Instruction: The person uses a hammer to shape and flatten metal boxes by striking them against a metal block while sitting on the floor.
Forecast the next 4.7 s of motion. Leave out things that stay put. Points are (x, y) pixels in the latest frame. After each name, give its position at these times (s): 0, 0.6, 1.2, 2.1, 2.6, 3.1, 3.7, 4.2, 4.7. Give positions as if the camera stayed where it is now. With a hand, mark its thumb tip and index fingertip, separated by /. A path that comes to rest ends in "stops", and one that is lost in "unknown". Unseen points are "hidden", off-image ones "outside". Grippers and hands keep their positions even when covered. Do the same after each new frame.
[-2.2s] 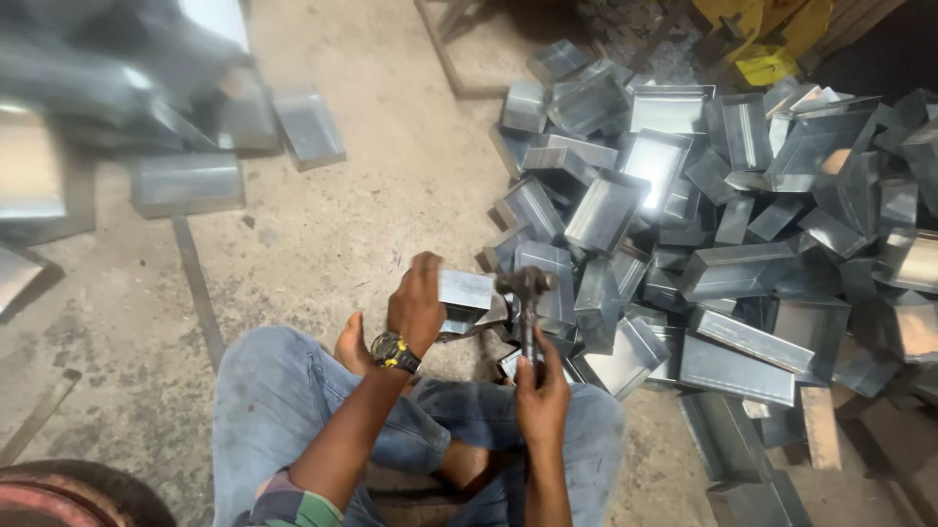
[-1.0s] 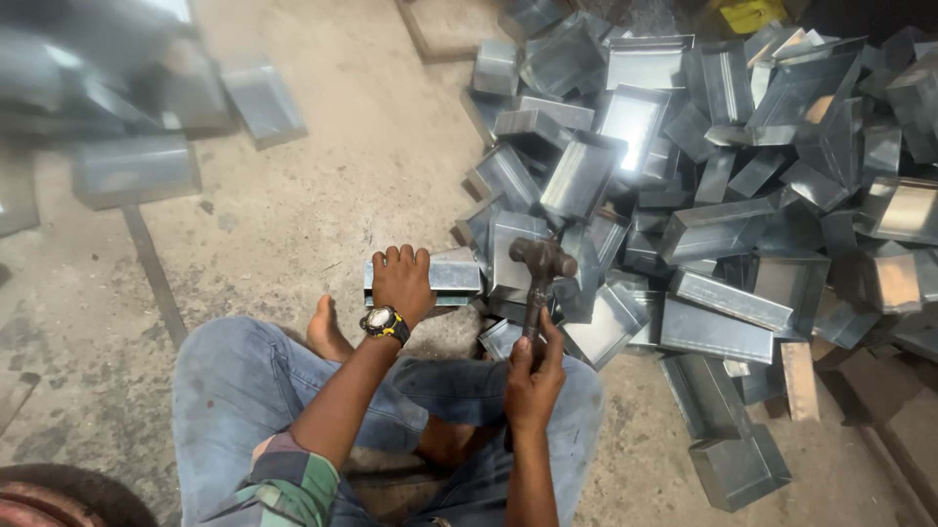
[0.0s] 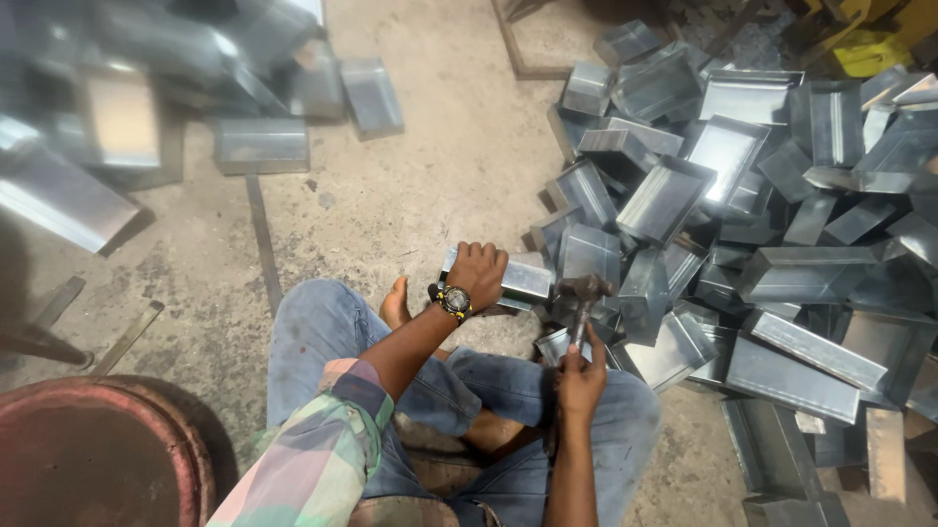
ball-peen hammer: (580, 315) (577, 310) (557, 311) (577, 316) (601, 313) (608, 310) (601, 317) (586, 309) (605, 312)
rectangular metal block: (528, 261) (528, 261) (528, 261) (530, 260) (528, 257) (518, 257) (505, 267) (498, 258) (493, 272)
open sheet-metal box: (498, 281) (496, 273) (426, 228) hidden hidden hidden hidden hidden hidden
left hand: (496, 269)/(495, 256) (491, 271)/(489, 250) (402, 224)/(405, 220) (514, 305)/(533, 299) (472, 300)/(520, 272) (468, 299)/(512, 270) (503, 306)/(498, 246) (494, 298)/(507, 242) (534, 281)/(551, 241)
right hand: (571, 342)/(587, 323) (565, 336)/(580, 318) (547, 344)/(565, 320) (560, 351)/(582, 329) (572, 344)/(601, 326) (576, 344)/(604, 324) (569, 347)/(599, 327) (564, 342)/(595, 319) (572, 339)/(604, 326)

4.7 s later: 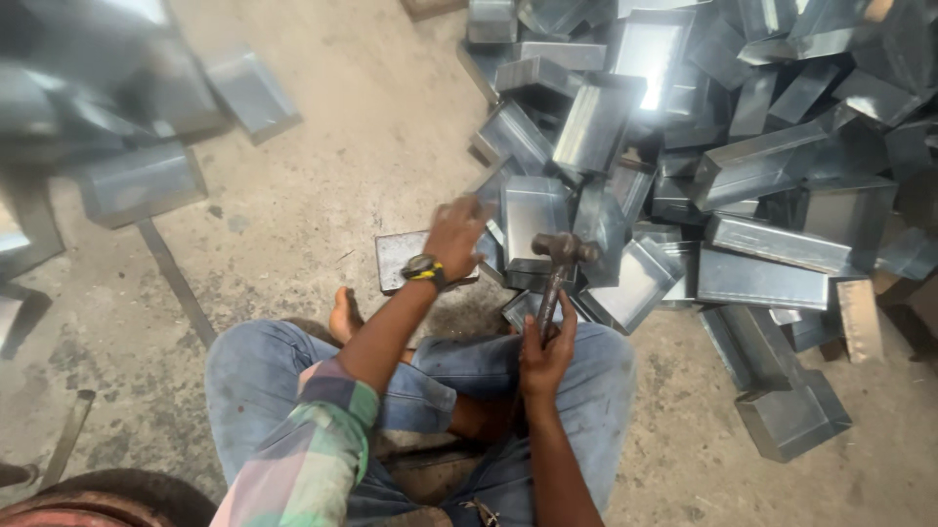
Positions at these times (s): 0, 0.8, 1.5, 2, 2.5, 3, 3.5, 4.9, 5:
ball-peen hammer: (557, 281) (564, 287) (576, 246) (551, 253) (519, 270) (529, 259) (508, 261) (545, 255) (505, 258)
open sheet-metal box: (535, 222) (432, 238) (439, 234) (436, 232) (438, 228) (435, 253) (435, 263) (436, 225) (433, 225)
left hand: (483, 259)/(490, 212) (464, 273)/(462, 262) (485, 261)/(452, 227) (482, 257)/(451, 224) (480, 254)/(453, 223) (479, 278)/(450, 249) (481, 288)/(452, 254) (452, 223)/(426, 190) (451, 221)/(425, 186)
right hand: (529, 318)/(560, 295) (541, 321)/(562, 299) (546, 301)/(574, 272) (539, 308)/(558, 277) (509, 311)/(521, 283) (517, 310)/(537, 281) (508, 297)/(520, 264) (529, 300)/(550, 275) (504, 293)/(513, 267)

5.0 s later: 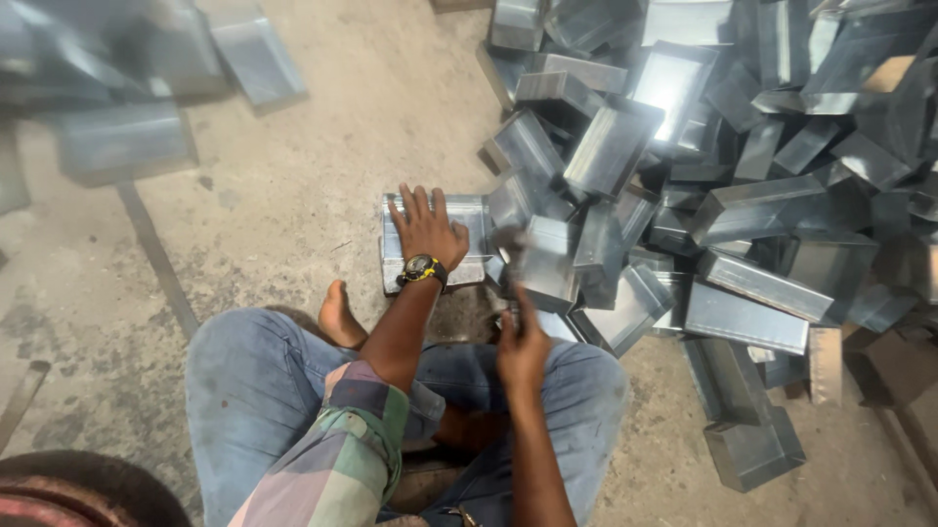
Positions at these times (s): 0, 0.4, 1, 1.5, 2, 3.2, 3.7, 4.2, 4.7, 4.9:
ball-peen hammer: (514, 275) (559, 276) (536, 289) (574, 303) (562, 284) (509, 301) (432, 297) (612, 270) (521, 283) (511, 281)
open sheet-metal box: (437, 228) (432, 266) (431, 270) (421, 266) (419, 257) (447, 261) (465, 260) (441, 263) stops
left hand: (456, 227)/(433, 188) (452, 268)/(430, 225) (425, 239)/(428, 242) (426, 267)/(429, 248) (422, 260)/(423, 247) (402, 270)/(392, 257) (404, 278)/(397, 266) (439, 247)/(439, 239) (437, 250)/(439, 242) (435, 254)/(440, 239)
right hand: (509, 311)/(523, 286) (535, 331)/(560, 303) (527, 328)/(547, 302) (548, 350)/(579, 326) (543, 346)/(565, 314) (487, 352)/(515, 317) (437, 346)/(445, 314) (568, 348)/(610, 314) (516, 335)/(536, 298) (507, 339)/(523, 300)

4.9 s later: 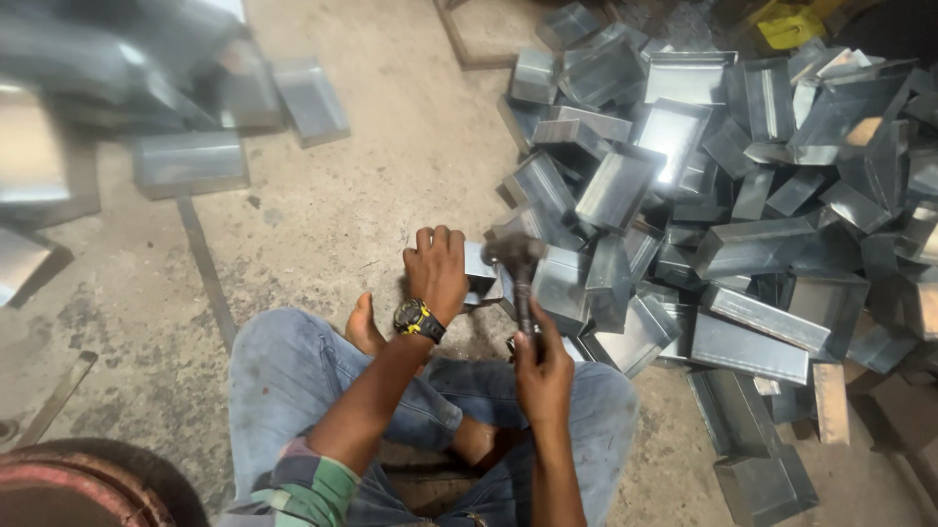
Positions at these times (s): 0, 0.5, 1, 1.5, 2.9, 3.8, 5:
ball-peen hammer: (522, 285) (607, 317) (505, 284) (540, 281) (502, 281) (547, 269) (503, 261)
open sheet-metal box: (459, 266) (489, 277) (483, 277) (443, 282) (469, 267) (433, 273) (490, 265)
left hand: (452, 264)/(458, 250) (434, 292)/(430, 278) (435, 290)/(430, 276) (443, 278)/(449, 260) (428, 283)/(424, 271) (439, 276)/(440, 264) (448, 290)/(440, 267)
right hand: (517, 337)/(532, 303) (529, 352)/(567, 354) (490, 341)/(508, 308) (530, 343)/(558, 304) (493, 352)/(513, 315) (528, 313)/(549, 291) (507, 326)/(520, 288)

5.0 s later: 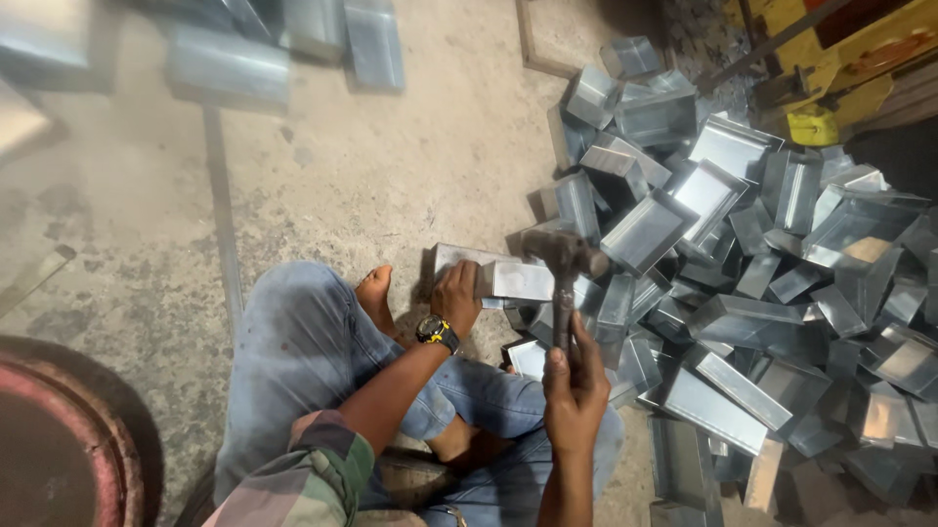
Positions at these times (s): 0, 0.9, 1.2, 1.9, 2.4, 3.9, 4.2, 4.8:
ball-peen hammer: (564, 288) (638, 328) (580, 325) (576, 340) (816, 463) (703, 346) (547, 299) (650, 319)
open sheet-metal box: (525, 281) (480, 272) (479, 271) (489, 276) (506, 266) (471, 292) (450, 301) (484, 278)
left hand: (474, 293)/(475, 269) (491, 268)/(491, 264) (487, 267)/(492, 256) (443, 253)/(449, 237) (502, 249)/(505, 244) (448, 270)/(437, 272) (434, 280)/(420, 296) (444, 272)/(452, 244)
right hand: (552, 353)/(571, 318) (600, 368)/(615, 332) (556, 363)/(584, 339) (553, 376)/(577, 354) (741, 430)/(788, 414) (646, 386)/(682, 368) (534, 339)/(557, 318) (615, 374)/(644, 351)

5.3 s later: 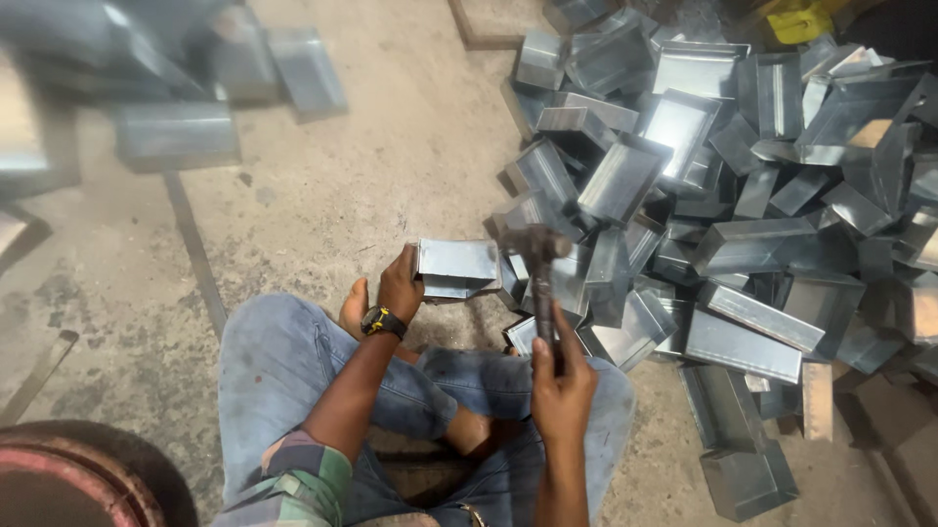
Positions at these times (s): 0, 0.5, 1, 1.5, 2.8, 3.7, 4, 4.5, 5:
ball-peen hammer: (541, 278) (540, 283) (537, 289) (730, 353) (511, 320) (483, 334) (472, 348) (478, 350) (484, 352)
open sheet-metal box: (457, 265) (457, 254) (460, 261) (432, 264) (429, 307) hidden hidden hidden hidden
open sheet-metal box: (608, 274) (608, 274) (608, 274) (608, 274) (608, 274) (608, 274) (608, 274) (617, 283) (467, 251)
left hand: (412, 274)/(410, 240) (413, 273)/(412, 246) (416, 263)/(424, 241) (436, 265)/(440, 254) (426, 290)/(406, 298) (399, 251)/(393, 247) (530, 297)/(529, 275) (588, 302)/(591, 297) (518, 294)/(515, 285)
right hand: (536, 342)/(556, 306) (520, 346)/(543, 311) (528, 343)/(549, 310) (603, 342)/(617, 317) (501, 349)/(517, 323) (484, 363)/(495, 337) (467, 375)/(477, 345) (473, 370)/(479, 353) (470, 367)/(481, 342)

